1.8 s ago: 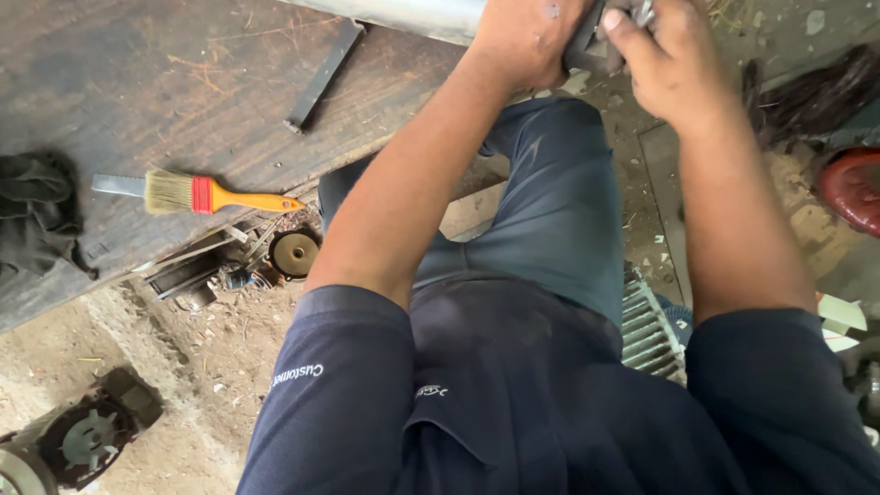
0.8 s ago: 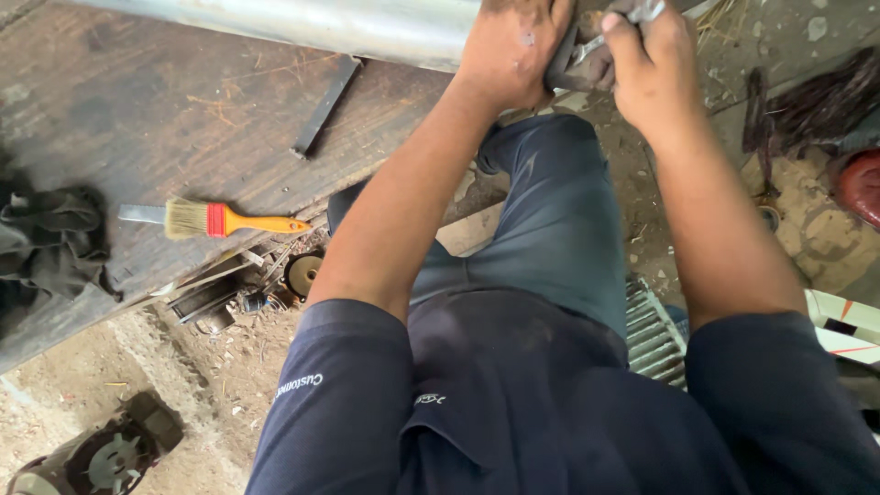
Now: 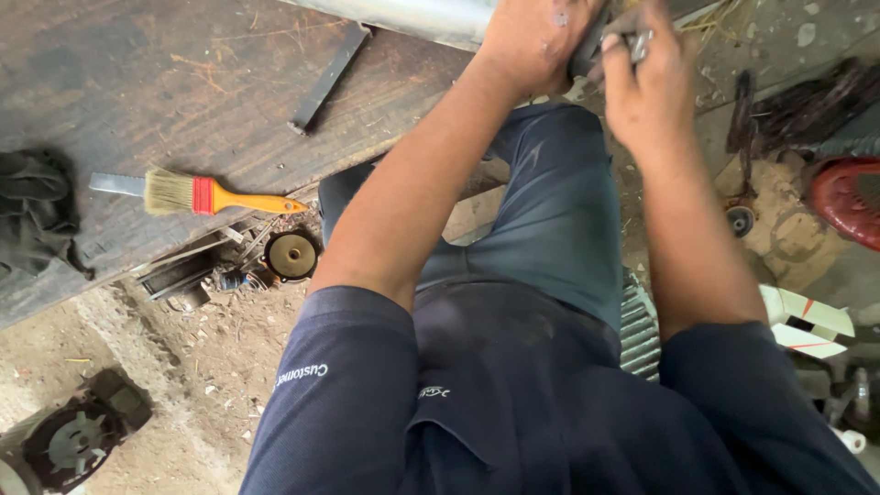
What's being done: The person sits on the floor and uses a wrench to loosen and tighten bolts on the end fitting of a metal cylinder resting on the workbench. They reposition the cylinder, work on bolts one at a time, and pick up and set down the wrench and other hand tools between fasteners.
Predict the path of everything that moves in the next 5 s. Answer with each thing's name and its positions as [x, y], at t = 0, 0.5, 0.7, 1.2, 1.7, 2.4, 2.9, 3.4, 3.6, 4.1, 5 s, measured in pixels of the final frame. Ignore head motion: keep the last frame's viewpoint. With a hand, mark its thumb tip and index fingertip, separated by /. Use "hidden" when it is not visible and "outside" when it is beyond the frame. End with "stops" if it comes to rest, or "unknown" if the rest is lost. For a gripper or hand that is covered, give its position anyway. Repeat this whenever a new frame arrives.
long silver metal cylinder: [399, 11] outside [377, 2] outside [397, 6] outside [378, 4] outside outside outside outside
small silver open-end wrench: [628, 48] [599, 89] [676, 93] [634, 18] [615, 24] [636, 110] [643, 20] [588, 94] [627, 109] [644, 22] [645, 23]
left hand: [559, 69]/[584, 15] [563, 75]/outside [564, 76]/[594, 2] [565, 68]/outside [563, 72]/[589, 7] [564, 73]/outside [565, 74]/[592, 3] [562, 65]/outside [562, 77]/outside [568, 76]/[597, 3] [556, 88]/outside
right hand: [618, 39]/[621, 42] [574, 112]/[584, 102] [664, 80]/[660, 76] outside/[638, 10] outside/[626, 4] [614, 108]/[617, 95] [619, 22]/[621, 33] [564, 122]/[569, 107] [610, 107]/[615, 94] [617, 29]/[618, 41] [635, 19]/[625, 30]

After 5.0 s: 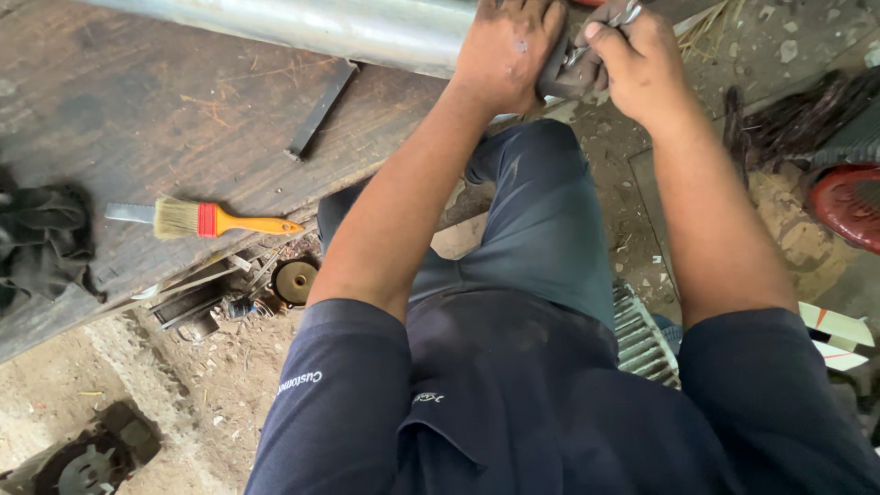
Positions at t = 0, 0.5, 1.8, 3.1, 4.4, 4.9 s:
long silver metal cylinder: [333, 25] [350, 31] hidden [322, 20] [325, 20] [341, 25]
small silver open-end wrench: [608, 30] [589, 77] [566, 111] [607, 79] [610, 37] [605, 28]
right hand: [597, 26]/[590, 39] [569, 69]/[574, 65] [554, 126]/[556, 112] [586, 80]/[587, 77] [594, 39]/[592, 51] [594, 36]/[591, 41]

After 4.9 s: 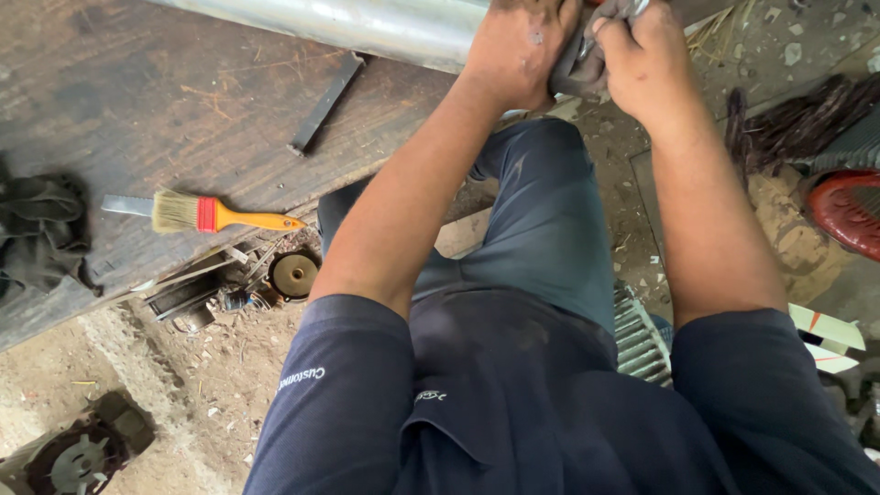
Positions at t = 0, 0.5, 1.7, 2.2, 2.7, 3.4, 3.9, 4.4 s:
long silver metal cylinder: [346, 18] [344, 20] [356, 29] [346, 27] [362, 34] [338, 21] [320, 7] [323, 7]
small silver open-end wrench: [616, 21] [566, 100] [619, 34] [569, 107] [610, 54] [619, 101] [598, 66] [616, 84]
left hand: [541, 91]/[573, 3] [552, 88]/[569, 11] [541, 100]/[574, 12] [546, 96]/[567, 15] [546, 95]/[569, 17] [545, 97]/[567, 12] [542, 109]/[564, 20] [545, 107]/[568, 13]
right hand: [605, 29]/[601, 34] [552, 109]/[555, 93] [589, 47]/[590, 48] [557, 116]/[561, 105] [589, 60]/[586, 63] [595, 92]/[597, 90] [574, 77]/[580, 70] [594, 82]/[596, 81]

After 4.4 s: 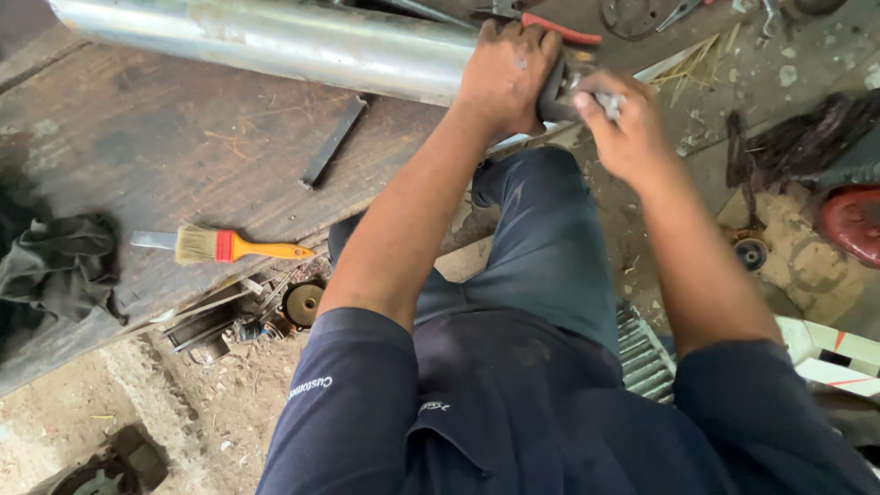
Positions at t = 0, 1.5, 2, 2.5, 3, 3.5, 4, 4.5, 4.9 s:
long silver metal cylinder: [325, 48] [333, 54] [334, 56] [331, 52] [330, 54] [336, 59] [331, 53] [331, 56] [339, 60]
small silver open-end wrench: [600, 99] [595, 53] [587, 85] [609, 100] [596, 54] [571, 112] [600, 105] [591, 71] [587, 90]
right hand: [578, 98]/[580, 97] [573, 68]/[575, 78] [561, 98]/[566, 95] [587, 102]/[589, 105] [575, 69]/[576, 79] [554, 116]/[560, 110] [578, 108]/[582, 105] [572, 80]/[576, 83] [563, 100]/[570, 100]

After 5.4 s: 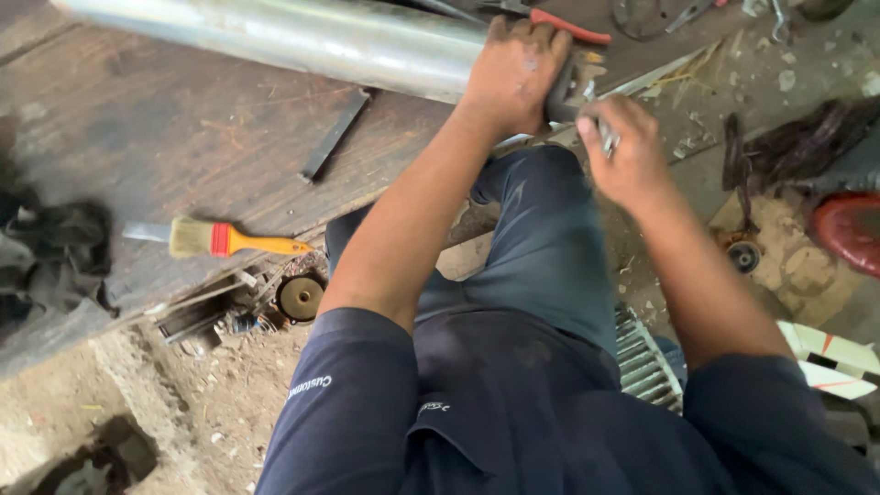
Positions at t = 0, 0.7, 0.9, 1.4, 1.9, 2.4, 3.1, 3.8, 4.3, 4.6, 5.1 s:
small silver open-end wrench: [601, 121] [564, 128] [606, 119] [599, 80] [598, 129] [607, 72] [607, 122] [607, 81] [633, 104] [583, 88] [585, 87]
right hand: [578, 120]/[584, 116] [552, 145]/[555, 135] [583, 119]/[587, 113] [575, 91]/[579, 90] [574, 123]/[582, 117] [581, 79]/[584, 84] [584, 123]/[590, 120] [577, 94]/[583, 90] [620, 102]/[625, 94] [577, 95]/[583, 87] [573, 95]/[593, 87]

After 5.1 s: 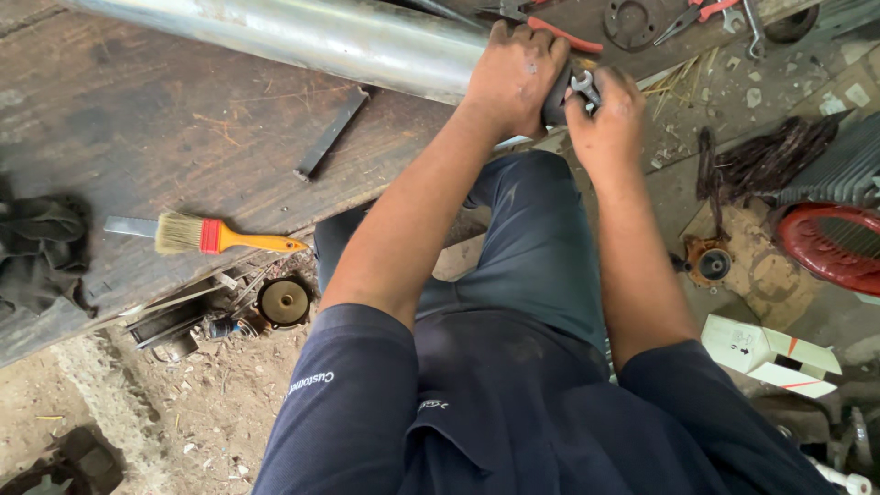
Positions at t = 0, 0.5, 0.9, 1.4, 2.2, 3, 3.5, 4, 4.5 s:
long silver metal cylinder: [330, 40] [331, 39] [333, 41] [339, 38] [357, 47] [375, 55] [356, 46] [335, 39] [359, 26]
small silver open-end wrench: [584, 88] [587, 90] [587, 90] [588, 89] [593, 85] [598, 87] [592, 88] [625, 14] [697, 1]
left hand: [533, 121]/[553, 50] [536, 124]/[555, 50] [537, 128]/[555, 50] [538, 128]/[556, 49] [546, 126]/[571, 45] [549, 128]/[572, 43] [545, 132]/[569, 47] [539, 133]/[565, 60] [536, 115]/[558, 57]
right hand: [572, 95]/[593, 88] [577, 103]/[583, 88] [581, 100]/[585, 87] [579, 101]/[585, 87] [582, 97]/[597, 80] [588, 100]/[599, 86] [589, 99]/[601, 88] [607, 25]/[621, 3] [683, 5]/outside

